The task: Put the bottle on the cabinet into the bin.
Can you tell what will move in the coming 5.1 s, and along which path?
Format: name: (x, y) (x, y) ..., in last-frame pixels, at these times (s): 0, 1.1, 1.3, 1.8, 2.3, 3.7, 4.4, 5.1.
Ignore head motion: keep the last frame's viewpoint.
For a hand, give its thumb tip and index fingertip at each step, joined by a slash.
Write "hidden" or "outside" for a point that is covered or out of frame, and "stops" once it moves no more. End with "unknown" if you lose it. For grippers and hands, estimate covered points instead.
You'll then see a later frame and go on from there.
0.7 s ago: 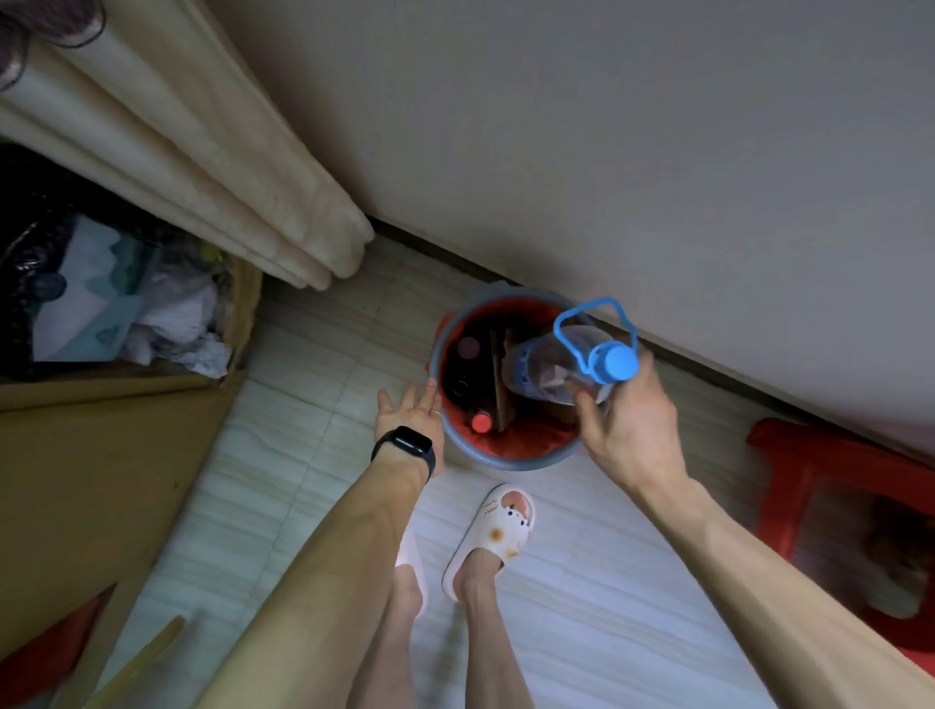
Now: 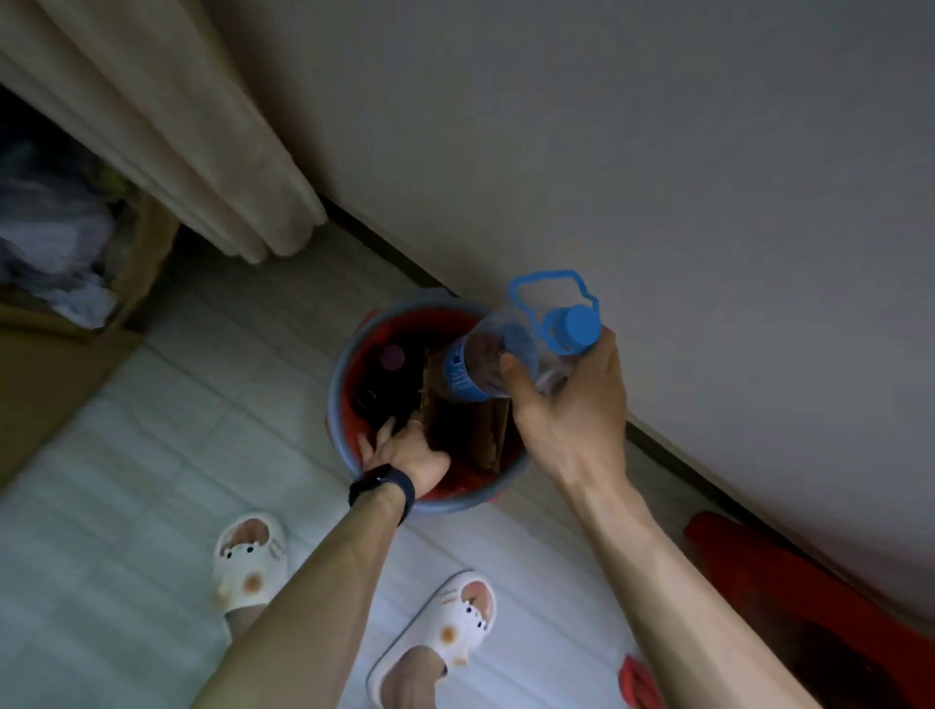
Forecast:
clear plastic bottle with blue cap and handle: (508, 355) (446, 348) (438, 350) (430, 339) stops
left hand: (437, 460)/(428, 422) (362, 443)/(393, 394) (371, 440)/(401, 403) (368, 438)/(399, 406) (243, 481)/(284, 424) unknown
right hand: (508, 358)/(563, 321) (444, 352)/(469, 328) (443, 356)/(467, 322) (430, 359)/(466, 317) (416, 474)/(422, 432) unknown

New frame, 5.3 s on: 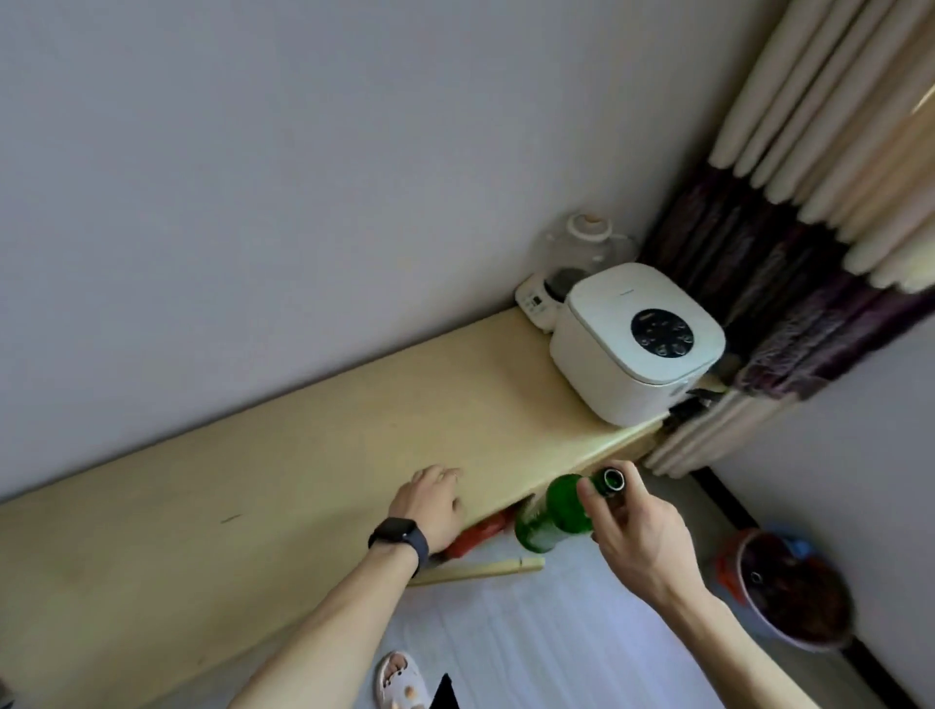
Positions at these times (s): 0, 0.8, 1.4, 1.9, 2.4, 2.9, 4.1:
green glass bottle: (562, 510) outside outside (896, 607) (889, 598) (818, 581) hidden
dark bottle with red cap: hidden hidden hidden (805, 585) (786, 597) (778, 593) (774, 591)
left hand: (456, 495)/(461, 464) (851, 553)/(847, 530) (824, 566)/(814, 553) (783, 599)/(791, 576) (767, 615)/(775, 602) (766, 612)/(775, 601) (755, 574)/(760, 558)
right hand: (582, 489)/(599, 485) outside outside (922, 603)/(924, 615) (917, 599)/(915, 606) (817, 571)/(821, 571) (778, 600)/(801, 597)

